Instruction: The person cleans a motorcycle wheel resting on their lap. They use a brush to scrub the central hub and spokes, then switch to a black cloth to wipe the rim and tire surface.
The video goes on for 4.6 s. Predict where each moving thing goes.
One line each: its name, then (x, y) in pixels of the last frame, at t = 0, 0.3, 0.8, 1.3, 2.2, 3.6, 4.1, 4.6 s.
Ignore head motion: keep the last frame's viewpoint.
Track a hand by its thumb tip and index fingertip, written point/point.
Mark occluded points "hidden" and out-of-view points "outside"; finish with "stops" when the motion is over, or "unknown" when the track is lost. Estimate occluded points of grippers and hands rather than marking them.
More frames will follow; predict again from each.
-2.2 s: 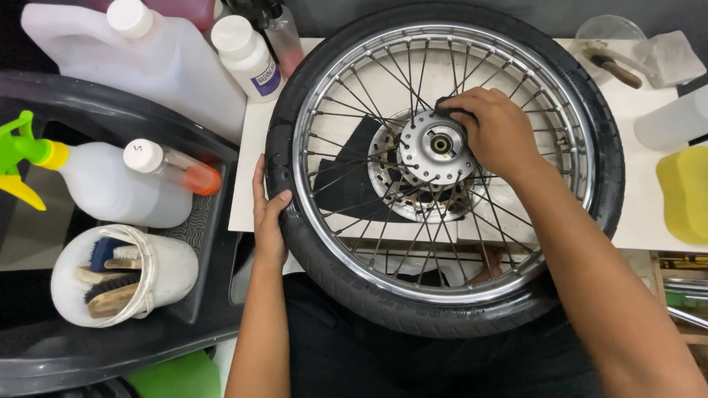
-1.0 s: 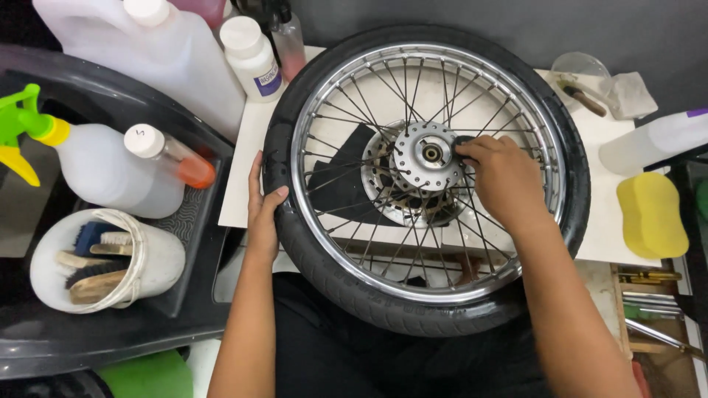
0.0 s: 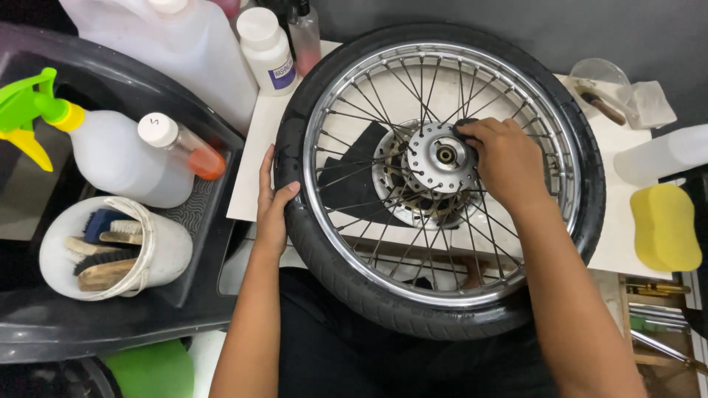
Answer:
small black cloth: (466, 128) (473, 144) (475, 173) (485, 138) (478, 154) (475, 162) (475, 177) (445, 184)
right hand: (470, 139)/(462, 135) (475, 154)/(468, 149) (480, 185)/(474, 176) (484, 136)/(477, 123) (484, 165)/(475, 158) (478, 175)/(473, 167) (480, 198)/(467, 190) (453, 203)/(439, 194)

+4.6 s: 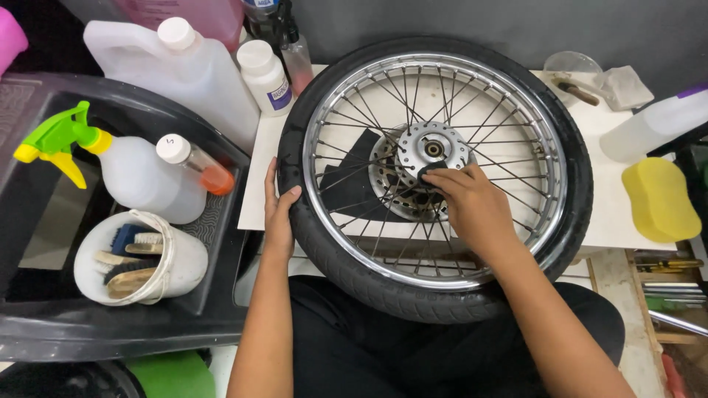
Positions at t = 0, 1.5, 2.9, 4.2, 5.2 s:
small black cloth: (433, 174) (461, 155) (440, 177) (456, 177) (449, 182)
right hand: (442, 190)/(428, 183) (467, 170)/(458, 160) (449, 202)/(431, 189) (468, 196)/(456, 183) (456, 209)/(439, 194)

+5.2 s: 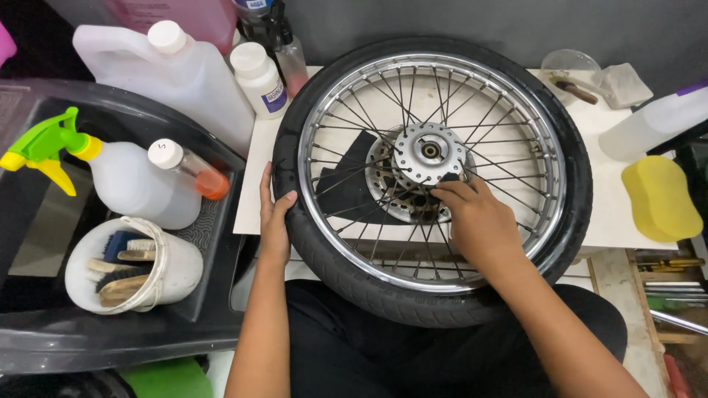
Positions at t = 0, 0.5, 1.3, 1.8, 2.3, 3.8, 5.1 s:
small black cloth: (447, 182) (457, 158) (440, 177) (478, 148) (452, 132) (471, 154) (440, 180)
right hand: (454, 210)/(437, 195) (459, 169)/(456, 159) (450, 202)/(434, 188) (479, 140)/(471, 131) (457, 144)/(448, 138) (465, 147)/(456, 138) (449, 199)/(437, 190)

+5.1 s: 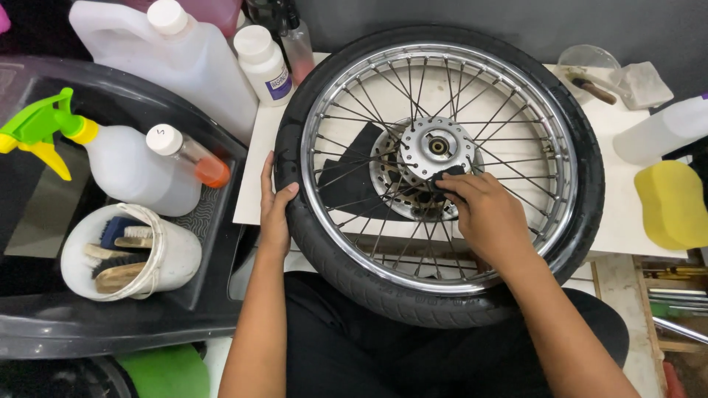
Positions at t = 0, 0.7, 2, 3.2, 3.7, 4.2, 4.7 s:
small black cloth: (447, 177) (461, 159) (442, 118) (432, 115) (411, 129) (407, 144) (406, 138)
right hand: (455, 198)/(443, 187) (457, 169)/(462, 152) (446, 122)/(441, 115) (437, 118)/(435, 114) (418, 139)/(420, 139) (417, 152)/(414, 152) (411, 153)/(412, 149)

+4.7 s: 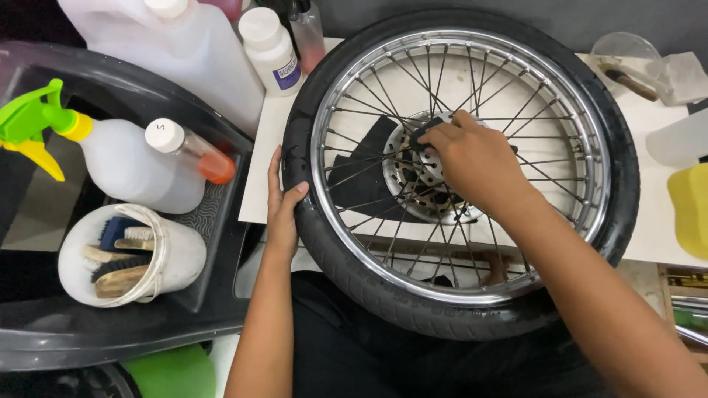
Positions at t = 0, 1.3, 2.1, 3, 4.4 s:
small black cloth: (425, 134) (427, 148) (428, 155) (447, 184) (479, 179)
right hand: (430, 151)/(431, 146) (436, 173)/(423, 159) (439, 172)/(426, 160) (462, 200)/(443, 190) (491, 193)/(477, 179)

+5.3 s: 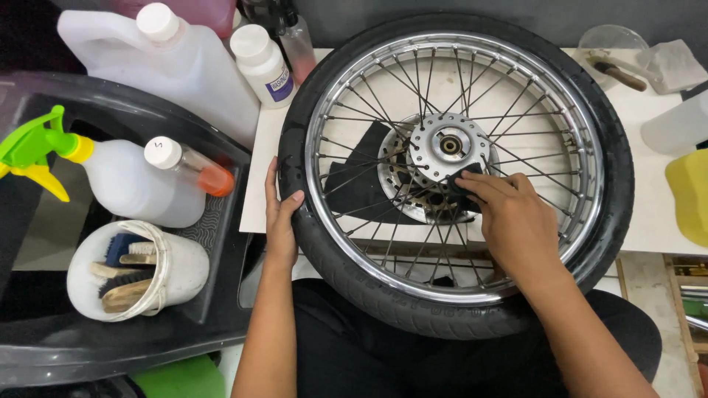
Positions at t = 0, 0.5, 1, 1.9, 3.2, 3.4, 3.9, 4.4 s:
small black cloth: (464, 182) (484, 158) (473, 180) (452, 181) (477, 131) (490, 135) (452, 110) (461, 119)
right hand: (481, 199)/(462, 190) (488, 172)/(478, 162) (481, 198)/(469, 188) (471, 193)/(457, 185) (498, 134)/(467, 122) (514, 133)/(478, 128) (467, 116)/(449, 108) (485, 125)/(458, 121)

